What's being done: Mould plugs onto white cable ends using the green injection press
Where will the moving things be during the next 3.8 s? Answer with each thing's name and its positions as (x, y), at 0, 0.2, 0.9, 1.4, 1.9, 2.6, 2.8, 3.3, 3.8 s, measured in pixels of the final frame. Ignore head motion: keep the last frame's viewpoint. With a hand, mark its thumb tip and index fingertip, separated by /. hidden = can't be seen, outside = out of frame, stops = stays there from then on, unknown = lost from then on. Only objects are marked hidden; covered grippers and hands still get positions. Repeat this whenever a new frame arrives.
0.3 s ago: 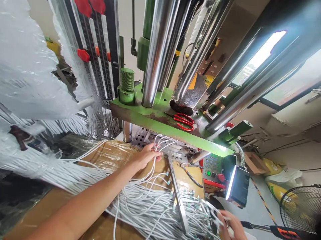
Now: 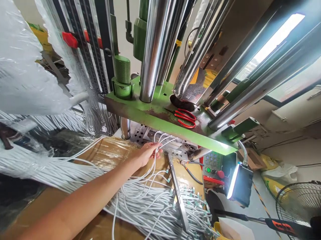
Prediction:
long metal plug holder bar: (178, 191) (178, 191) (178, 191) (178, 191) (178, 191) (178, 191) (178, 191) (178, 191) (176, 180)
long metal plug holder bar: hidden hidden (171, 142) (186, 166) (184, 171) (186, 175) (188, 177) (187, 183) (186, 183)
small bunch of white cables: (156, 150) (155, 151) (149, 145) (158, 165) (158, 170) (155, 173) (154, 174) (103, 149) (105, 141)
left hand: (162, 143)/(162, 145) (163, 145)/(162, 146) (158, 138)/(157, 143) (171, 168)/(165, 173) (173, 175)/(167, 181) (173, 176)/(168, 182) (173, 176)/(168, 182) (110, 146)/(111, 150) (131, 149)/(134, 145)

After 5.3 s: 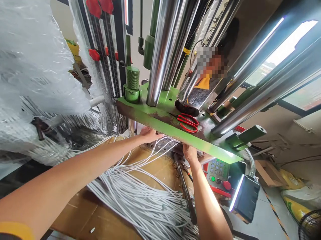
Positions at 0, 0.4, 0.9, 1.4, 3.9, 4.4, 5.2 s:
long metal plug holder bar: (186, 189) (186, 189) (186, 189) (186, 189) (186, 189) (184, 185) (181, 176)
small bunch of white cables: (158, 150) (158, 151) (159, 151) (159, 149) (151, 158) stops
left hand: (163, 136)/(159, 133) (165, 140)/(167, 140) (167, 138)/(170, 137) (159, 137)/(162, 137) outside (140, 196)/(140, 199) (126, 207)/(126, 213)
right hand: (181, 143)/(182, 139) (181, 147)/(176, 142) (178, 146)/(173, 138) (185, 150)/(180, 143) outside (192, 210)/(186, 192) (170, 196)/(164, 185)

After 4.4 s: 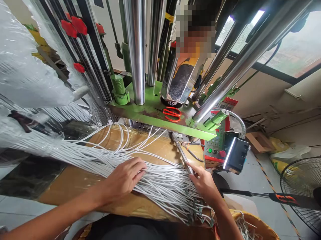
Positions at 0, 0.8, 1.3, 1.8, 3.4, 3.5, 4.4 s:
long metal plug holder bar: (184, 157) (179, 149) (179, 149) (179, 149) hidden (166, 158) (166, 159)
small bunch of white cables: (143, 173) (139, 172) (145, 199) (143, 202) (142, 188) (142, 188) (140, 177)
left hand: (143, 169)/(145, 172) (131, 177)/(133, 182) (154, 200)/(146, 215) (156, 192)/(158, 202) (153, 183)/(165, 181) (152, 184)/(165, 181) (157, 167)/(162, 167)
right hand: (192, 175)/(186, 162) (171, 165)/(164, 157) (167, 183)/(165, 186) (158, 184)/(150, 171) unknown

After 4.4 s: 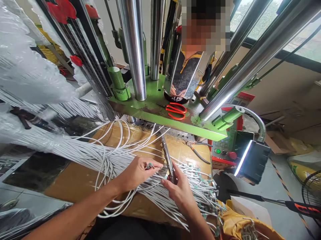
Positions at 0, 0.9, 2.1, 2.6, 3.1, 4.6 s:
small bunch of white cables: (140, 177) (141, 174) (144, 177) (145, 171) (147, 171) (147, 172)
left hand: (159, 169)/(164, 168) (152, 167)/(152, 160) (159, 165)/(167, 166) (156, 154)/(161, 151) (159, 161)/(162, 157) (159, 154)/(164, 156)

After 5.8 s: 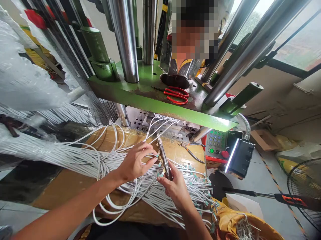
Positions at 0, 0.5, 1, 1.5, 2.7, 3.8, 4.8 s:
long metal plug holder bar: (167, 119) (167, 119) (167, 119) (167, 119) hidden hidden (190, 154)
long metal plug holder bar: (164, 157) (172, 159) (171, 161) (171, 160) (179, 168) stops
small bunch of white cables: (155, 130) (155, 130) (155, 130) (155, 130) (153, 127) (140, 125) (161, 152)
small bunch of white cables: (141, 175) (143, 169) (148, 170) (146, 170) (152, 166) stops
left hand: (156, 158)/(157, 156) (153, 153)/(154, 152) (161, 151)/(164, 152) (160, 154)/(165, 156) (153, 137)/(151, 121) (150, 121)/(152, 126) (167, 151)/(166, 157)
right hand: (157, 176)/(161, 160) (167, 181)/(169, 164) (168, 181)/(171, 164) (168, 181)/(170, 163) (197, 162)/(196, 163) unknown

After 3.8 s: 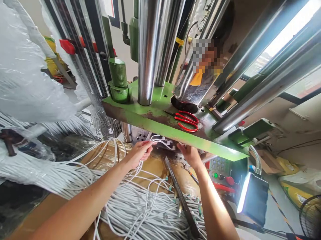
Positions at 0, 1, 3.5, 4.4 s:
long metal plug holder bar: hidden (198, 188) (190, 187) (190, 187)
long metal plug holder bar: (182, 197) (182, 197) (182, 187) (174, 146)
small bunch of white cables: (146, 147) (164, 179) (118, 153) (116, 145)
small bunch of white cables: (152, 190) (152, 190) (154, 187) (156, 164)
left hand: (156, 143)/(157, 146) (173, 182)/(170, 186) (122, 140)/(119, 133) (160, 144)/(159, 137)

